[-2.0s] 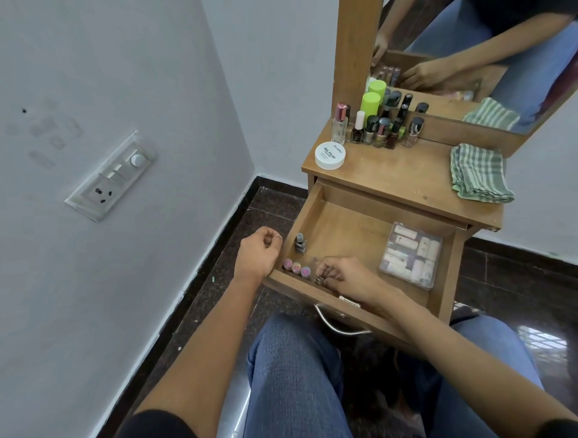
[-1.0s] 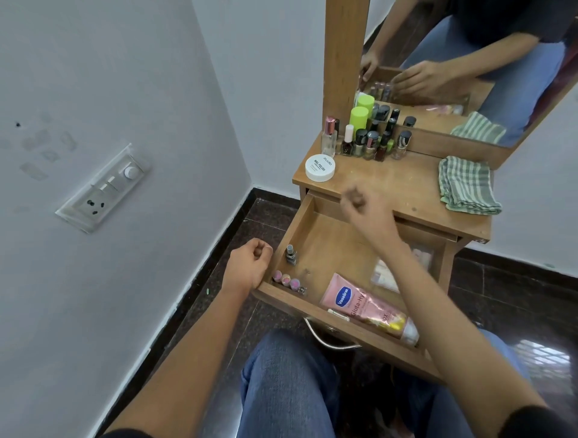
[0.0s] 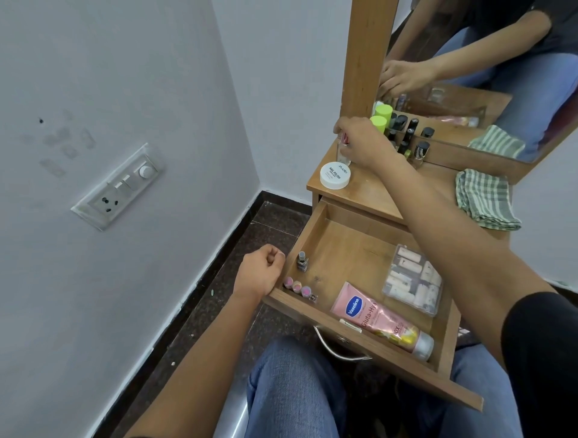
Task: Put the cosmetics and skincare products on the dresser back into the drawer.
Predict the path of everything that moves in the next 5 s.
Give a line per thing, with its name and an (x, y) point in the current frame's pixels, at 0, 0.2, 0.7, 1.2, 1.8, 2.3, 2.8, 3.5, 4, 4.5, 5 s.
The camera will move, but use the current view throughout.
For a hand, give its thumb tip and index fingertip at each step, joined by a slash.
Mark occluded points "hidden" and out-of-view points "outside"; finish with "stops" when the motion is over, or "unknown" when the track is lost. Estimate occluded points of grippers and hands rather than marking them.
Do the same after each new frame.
clear bottle with pink cap: (343, 149) (344, 149) (351, 127) (324, 252) (313, 252) (305, 254) stops
beige nail polish with black cap: (352, 148) (352, 148) (352, 148) (352, 148) (352, 148) (352, 148) (352, 148) (352, 148) (349, 139) (345, 232) (337, 237)
right hand: (347, 141)/(340, 128) (348, 140)/(342, 127) (354, 122)/(351, 99) (322, 256)/(319, 239) (313, 267)/(317, 250) (307, 272)/(310, 255) (330, 254)/(328, 240) (362, 129)/(355, 119) (358, 122)/(352, 121) (350, 227)/(346, 221) (340, 246)/(342, 236)

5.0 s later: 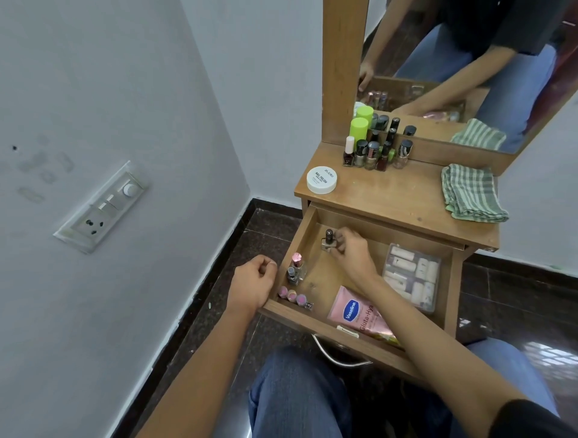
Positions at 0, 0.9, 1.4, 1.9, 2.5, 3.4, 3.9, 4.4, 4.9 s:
beige nail polish with black cap: (329, 241) (322, 220) stops
green nail polish with black cap: (391, 153) (391, 153) (391, 153) (392, 146) (350, 201) (343, 238) (336, 226) stops
right hand: (332, 250)/(334, 239) (328, 234)/(333, 232) (413, 142)/(412, 127) (402, 132)/(396, 127) (367, 188)/(359, 183) (343, 247)/(346, 234) (340, 238)/(342, 230) (340, 237)/(345, 230) (336, 241)/(346, 231)

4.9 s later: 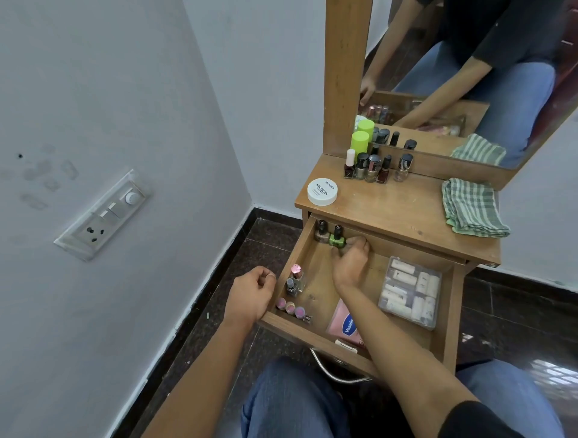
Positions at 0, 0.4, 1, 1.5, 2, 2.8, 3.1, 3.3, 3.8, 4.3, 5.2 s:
bronze nail polish with wide dark cap: (404, 167) (404, 167) (404, 166) (408, 169) (329, 251) (317, 242) stops
dark red nail polish: (384, 170) (384, 170) (384, 170) (384, 170) (384, 170) (384, 170) (384, 170) (384, 170) (386, 167) (386, 199) (352, 249)
left hand: (270, 273)/(275, 279) (273, 274)/(276, 280) (276, 267)/(271, 268) (277, 267)/(272, 270) (278, 268)/(273, 274) stops
right hand: (336, 252)/(347, 243) (376, 222)/(376, 219) (410, 172)/(405, 150) (404, 170)/(410, 160) (327, 256)/(330, 246) (321, 250)/(322, 246) (320, 253)/(320, 250) (330, 240)/(329, 236) (387, 169)/(384, 154) (390, 197)/(395, 188) (354, 258)/(359, 250)

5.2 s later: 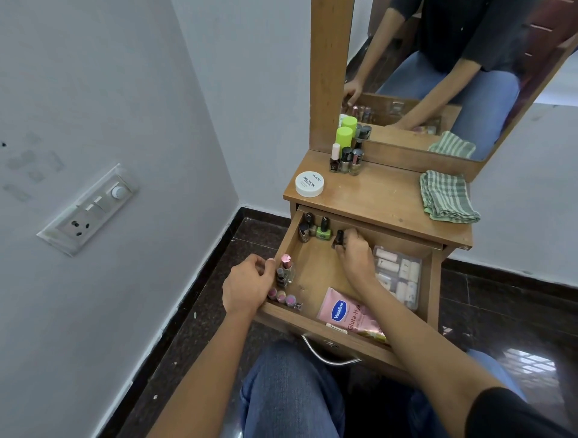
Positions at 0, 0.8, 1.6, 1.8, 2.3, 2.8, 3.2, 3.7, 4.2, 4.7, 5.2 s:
gold nail polish with grey cap: (356, 162) (356, 162) (355, 160) (359, 162) (344, 201) (311, 238) stops
silver glitter nail polish with black cap: (345, 160) (345, 160) (345, 160) (345, 160) (345, 160) (345, 160) (345, 160) (345, 160) (346, 161) (344, 162) (327, 232)
right hand: (341, 248)/(345, 240) (340, 245)/(343, 238) (357, 166)/(358, 153) (362, 166)/(363, 153) (338, 206)/(344, 195) (315, 243)/(311, 232) (320, 238)/(313, 222) (345, 180)/(344, 174) (351, 160)/(349, 147) (345, 155)/(351, 148) (324, 232)/(330, 226)

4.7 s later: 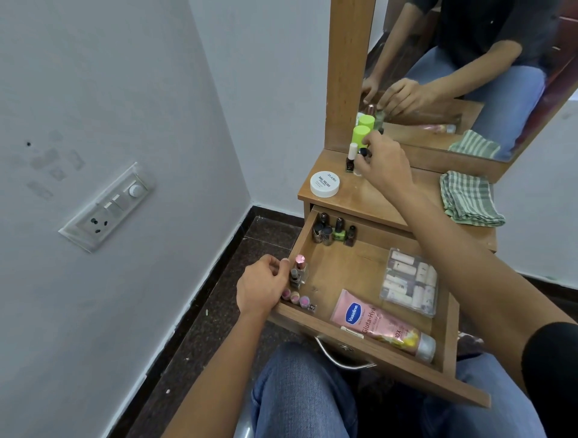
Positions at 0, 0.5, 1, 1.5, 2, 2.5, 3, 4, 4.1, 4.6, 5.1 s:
silver glitter nail polish with black cap: (361, 162) (342, 234) (336, 238) stops
dark nail polish with white cap: (351, 157) (351, 157) (351, 157) (351, 157) (351, 157) (351, 157) (351, 157) (355, 248) (352, 250) (349, 240) (348, 241)
right hand: (363, 154)/(369, 147) (339, 233)/(345, 227) (333, 237)/(341, 226) (342, 255)/(350, 254) (338, 248)/(339, 253) (347, 224)/(347, 226) (363, 150)/(357, 136) (355, 245)/(357, 239) (352, 248)/(354, 242) (352, 240)/(350, 234) (357, 240)/(357, 232)

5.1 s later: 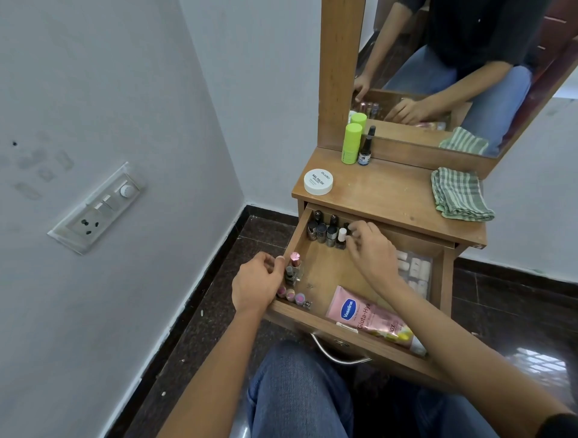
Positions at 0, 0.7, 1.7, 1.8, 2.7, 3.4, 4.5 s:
black bottle with blue label: (365, 152) (365, 151) (360, 249) (358, 252) (354, 238) stops
lime green bottle: (351, 144) (351, 144) (351, 144) (351, 144) (351, 144) (351, 144) (358, 163)
right hand: (351, 237)/(351, 229) (372, 151)/(372, 138) (365, 244)/(363, 240) (363, 249)/(360, 245) (368, 236)/(362, 229) (368, 144)/(354, 117) (365, 164)/(351, 148)

